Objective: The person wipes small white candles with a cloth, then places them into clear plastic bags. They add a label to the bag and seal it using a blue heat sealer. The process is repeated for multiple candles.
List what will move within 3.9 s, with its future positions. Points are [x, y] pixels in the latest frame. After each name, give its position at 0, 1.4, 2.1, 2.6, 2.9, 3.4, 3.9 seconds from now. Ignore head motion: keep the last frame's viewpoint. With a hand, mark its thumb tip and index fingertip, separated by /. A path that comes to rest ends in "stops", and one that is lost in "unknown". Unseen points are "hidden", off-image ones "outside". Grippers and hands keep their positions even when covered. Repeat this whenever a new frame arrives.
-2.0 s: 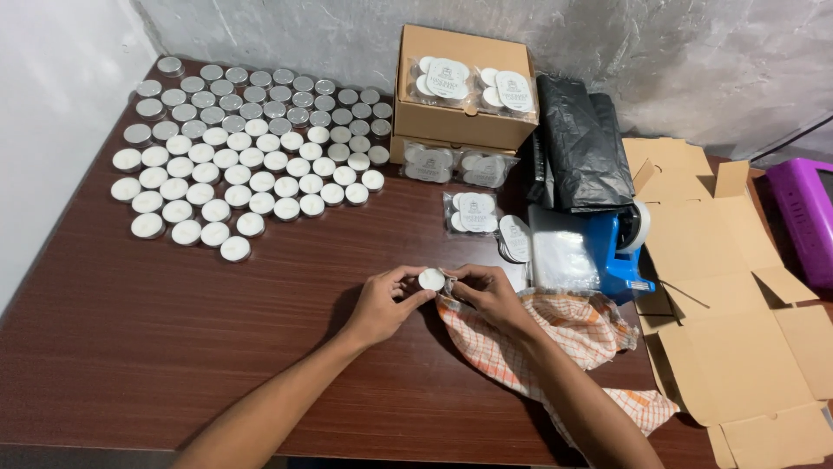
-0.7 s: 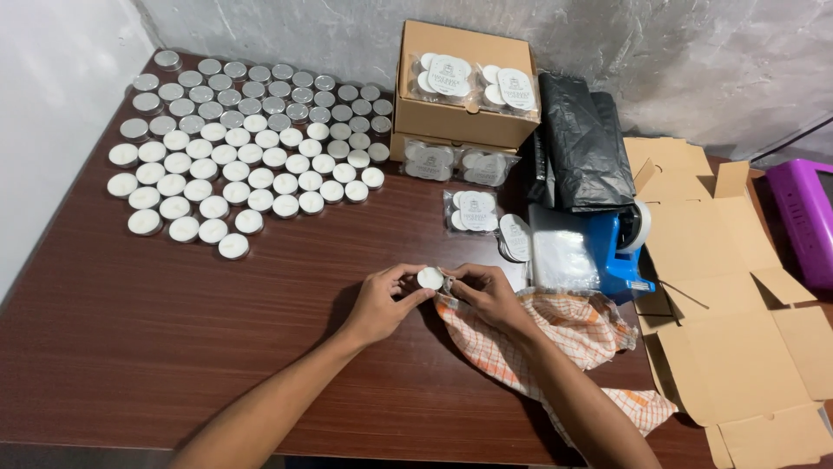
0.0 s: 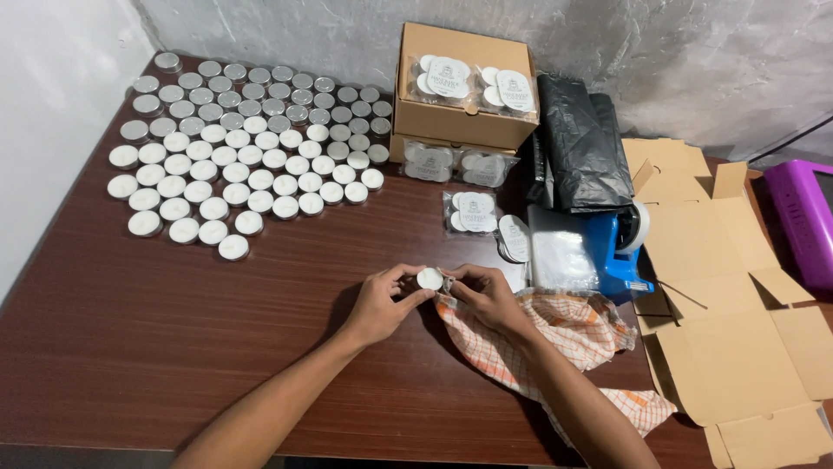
left hand: [432, 289]/[425, 265] [433, 292]/[426, 267] [432, 293]/[426, 269] [428, 285]/[412, 252] [435, 291]/[426, 263] stops
right hand: [448, 287]/[440, 278] [444, 281]/[437, 276] [445, 282]/[436, 274] [441, 274]/[435, 267] [440, 285]/[431, 259] [436, 292]/[427, 269] [445, 280]/[436, 272]

